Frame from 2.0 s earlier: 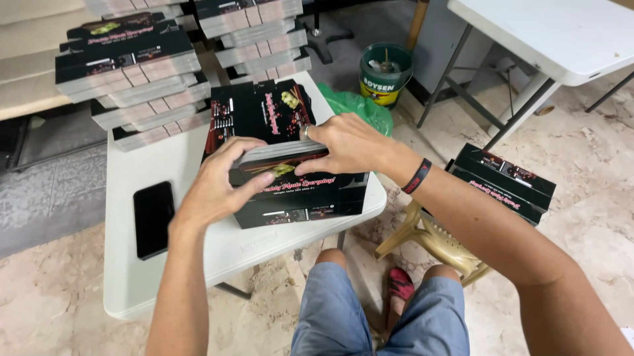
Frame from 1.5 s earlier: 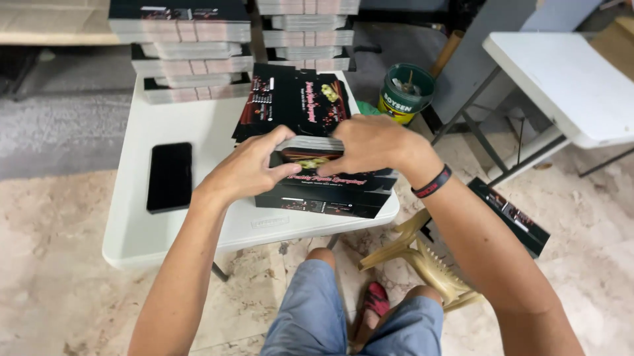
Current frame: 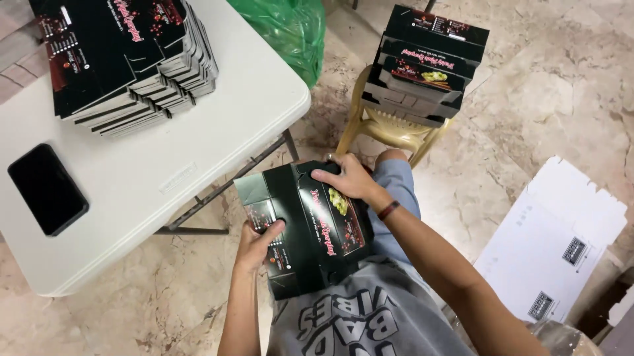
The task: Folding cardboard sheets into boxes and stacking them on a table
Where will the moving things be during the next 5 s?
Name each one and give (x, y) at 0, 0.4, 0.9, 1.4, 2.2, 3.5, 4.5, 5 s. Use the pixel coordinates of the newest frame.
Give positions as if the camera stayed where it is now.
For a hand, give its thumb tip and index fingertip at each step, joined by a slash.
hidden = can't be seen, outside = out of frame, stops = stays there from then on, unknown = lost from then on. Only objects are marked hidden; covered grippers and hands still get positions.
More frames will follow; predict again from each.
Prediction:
bundle of flat black printed box sheets: (305, 227) (302, 236) (284, 240) (288, 235) (288, 239) (288, 233) stops
left hand: (290, 222)/(277, 225) (270, 252)/(267, 234) (261, 177)/(262, 196) (252, 186)/(253, 203) (221, 198)/(236, 226) stops
right hand: (310, 174)/(316, 170) (308, 198)/(325, 187) (274, 219)/(302, 197) (274, 219)/(292, 192) (331, 240)/(319, 231) (323, 231)/(308, 207) (318, 237)/(302, 212) (320, 231)/(305, 209)

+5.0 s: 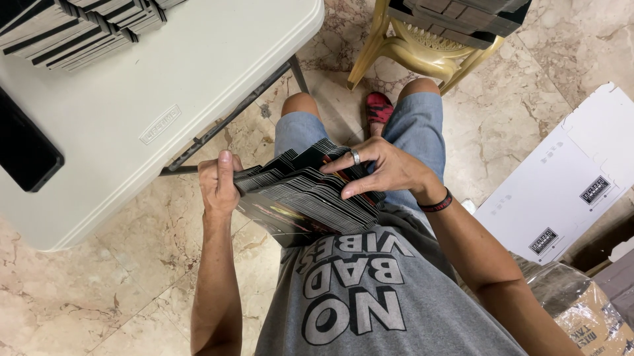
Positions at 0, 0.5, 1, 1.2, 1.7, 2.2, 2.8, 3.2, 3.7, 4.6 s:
left hand: (223, 153)/(241, 182) (226, 152)/(242, 180) (226, 152)/(243, 180) (226, 152)/(243, 180) (228, 153)/(244, 177) (228, 152)/(245, 175) (228, 151)/(245, 178) (229, 151)/(247, 175) (231, 151)/(248, 176) (230, 152)/(252, 167)
right hand: (341, 196)/(323, 169) (341, 177)/(320, 168) (337, 197)/(321, 169) (339, 196)/(322, 168) (336, 192)/(318, 168) (334, 199)/(318, 167) (334, 204)/(314, 169) (328, 200)/(316, 171) (324, 187)/(308, 171) (323, 180)/(313, 148)

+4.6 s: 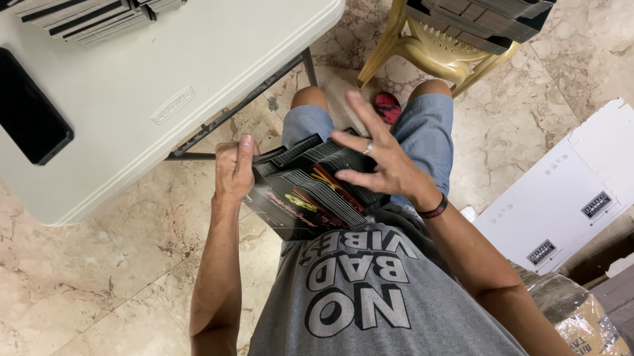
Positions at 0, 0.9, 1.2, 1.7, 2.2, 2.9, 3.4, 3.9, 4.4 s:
bundle of flat black printed box sheets: (313, 187) (314, 185) (316, 185) (312, 186) (313, 185) (310, 185) (311, 185) (312, 182) (321, 199)
left hand: (242, 139)/(263, 157) (249, 136)/(264, 158) (250, 136)/(264, 157) (250, 135)/(265, 158) (252, 138)/(265, 161) (252, 136)/(265, 161) (255, 135)/(266, 156) (256, 131)/(259, 153) (308, 175)/(298, 143)
right hand: (335, 173)/(329, 139) (334, 193)/(320, 167) (335, 179)/(323, 166) (336, 181)/(318, 169) (335, 197)/(325, 165) (334, 180)/(318, 173) (332, 203)/(321, 170) (336, 182)/(329, 159) (322, 166)/(332, 153)

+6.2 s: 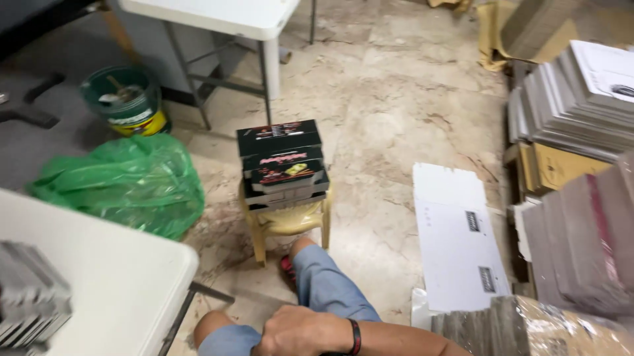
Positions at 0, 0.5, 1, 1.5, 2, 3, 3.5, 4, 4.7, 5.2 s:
bundle of flat black printed box sheets: hidden outside (58, 327) (72, 343) (51, 329) (275, 143) (276, 156) (285, 156) stops
right hand: (269, 355)/(273, 353) (295, 334)/(255, 295) (153, 273)/(142, 247) (153, 277)/(138, 247) (148, 272)/(134, 239) (318, 147)/(316, 145) (315, 157)/(318, 156) (350, 177)/(346, 174) (309, 255)/(303, 246) (300, 277)/(296, 261)

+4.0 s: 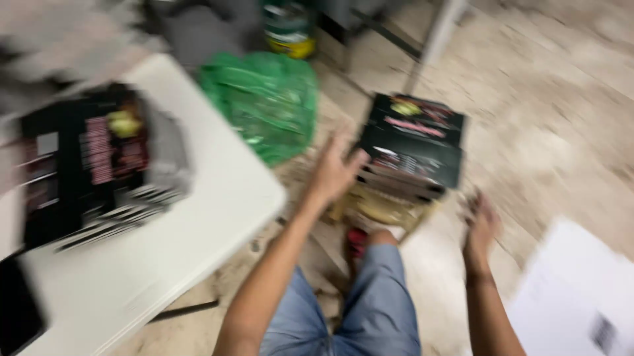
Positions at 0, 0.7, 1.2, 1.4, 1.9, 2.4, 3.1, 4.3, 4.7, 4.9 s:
bundle of flat black printed box sheets: (84, 158) (84, 158) (104, 148) (107, 148) (96, 149) (87, 145) (173, 183) (188, 187) (176, 195) (177, 191)
left hand: (364, 150)/(346, 129) (67, 163)/outside (80, 158)/(28, 151) (81, 158)/(26, 152) (67, 158)/(17, 156) (20, 148)/(5, 143) (27, 301)/outside (225, 208)/(241, 120) outside outside
right hand: (480, 202)/(475, 194) (387, 253)/(385, 240) (365, 263)/(369, 247) (364, 264)/(367, 248) (363, 263)/(367, 245) (278, 258)/(280, 230) (214, 203)/(222, 178) (217, 200)/(215, 173) (201, 205)/(206, 184) (206, 205)/(208, 185)

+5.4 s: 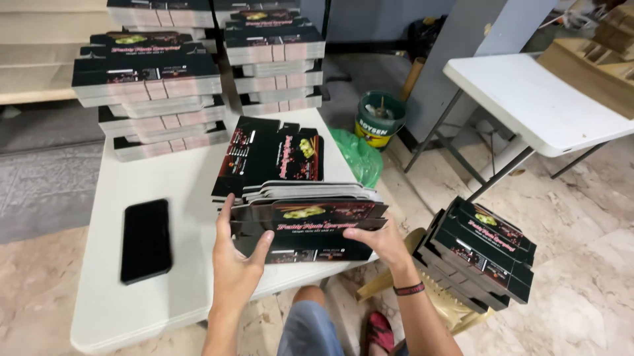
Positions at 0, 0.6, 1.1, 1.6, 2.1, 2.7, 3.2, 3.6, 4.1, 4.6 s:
bundle of flat black printed box sheets: (307, 223) (315, 228) (319, 230) (312, 230) (324, 226) (321, 238) (319, 238) (326, 257) (351, 331) outside
left hand: (269, 233)/(230, 194) (270, 249)/(240, 213) (277, 259)/(256, 229) (284, 245)/(263, 185) (303, 250)/(284, 215) (296, 244)/(290, 221) (280, 248)/(263, 216) (273, 270)/(258, 216) (326, 324)/(310, 324) outside
right hand: (343, 233)/(347, 211) (355, 238)/(367, 241) (357, 243)/(382, 197) (339, 227)/(344, 204) (333, 214)/(352, 192) (339, 235)/(347, 216) (293, 245)/(311, 201) (307, 268)/(337, 234) (382, 320)/(407, 338) (378, 329)/(384, 304)

